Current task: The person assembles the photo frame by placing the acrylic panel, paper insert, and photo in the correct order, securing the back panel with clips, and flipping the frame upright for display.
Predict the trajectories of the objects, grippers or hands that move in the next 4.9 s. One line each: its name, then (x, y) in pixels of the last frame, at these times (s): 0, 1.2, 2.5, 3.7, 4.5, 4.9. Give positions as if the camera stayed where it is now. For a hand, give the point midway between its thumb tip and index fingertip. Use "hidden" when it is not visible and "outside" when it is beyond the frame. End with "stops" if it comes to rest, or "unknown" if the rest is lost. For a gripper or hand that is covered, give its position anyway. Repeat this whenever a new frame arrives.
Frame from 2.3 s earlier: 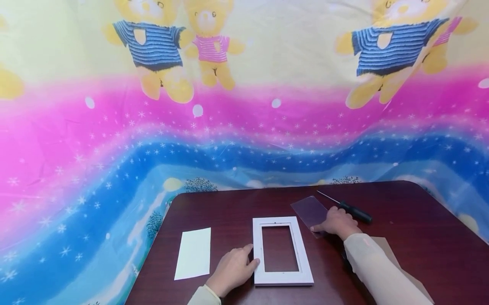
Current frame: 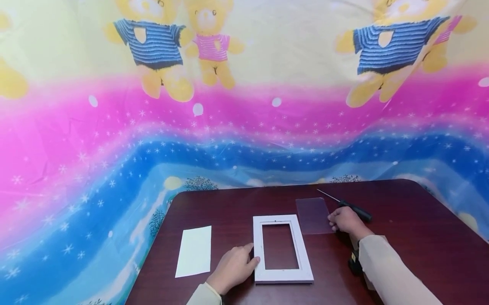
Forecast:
clear acrylic panel: (314, 216) (314, 212) (311, 217) (301, 229) (293, 237) (289, 241)
right hand: (333, 220) (335, 217) (330, 222) (321, 233) (314, 241) (310, 244)

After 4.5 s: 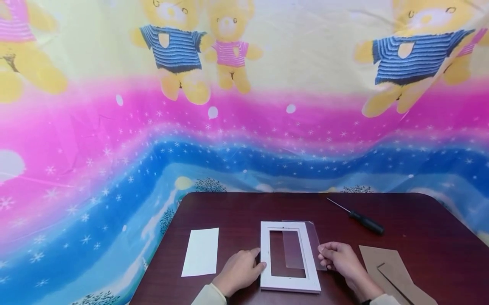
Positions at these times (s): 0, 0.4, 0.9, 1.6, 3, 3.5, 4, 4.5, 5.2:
clear acrylic panel: (301, 245) (296, 249) (293, 252) (289, 253) stops
right hand: (322, 250) (318, 253) (315, 255) (311, 258) (307, 257) stops

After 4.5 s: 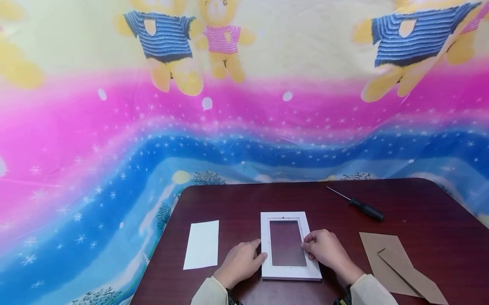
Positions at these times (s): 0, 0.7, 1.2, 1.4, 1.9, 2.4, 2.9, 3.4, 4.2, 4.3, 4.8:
right hand: (306, 247) (305, 247) (305, 246) (306, 246) (306, 247) (305, 248) (306, 249) (307, 250) (310, 236) stops

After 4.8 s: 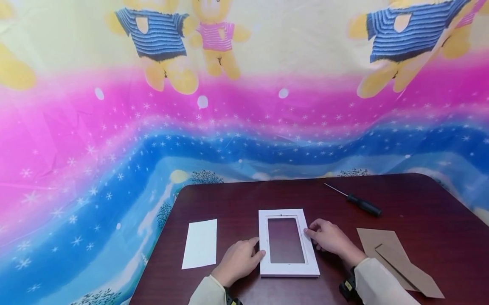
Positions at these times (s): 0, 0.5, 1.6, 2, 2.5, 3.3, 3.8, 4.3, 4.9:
left hand: (264, 246) (264, 246) (264, 247) (262, 248) (254, 249) (233, 243) (220, 242) (208, 240) (199, 238)

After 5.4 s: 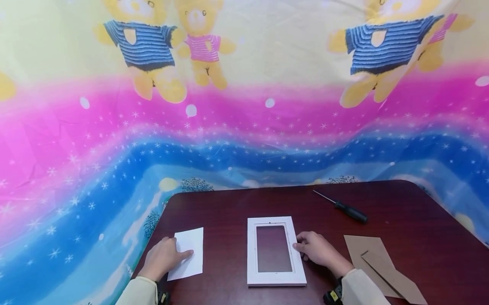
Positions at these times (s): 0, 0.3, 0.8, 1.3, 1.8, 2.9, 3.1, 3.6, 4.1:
left hand: (186, 253) (185, 259) (183, 257) (181, 255) (178, 258) (176, 254) (175, 251) (176, 250) (172, 248)

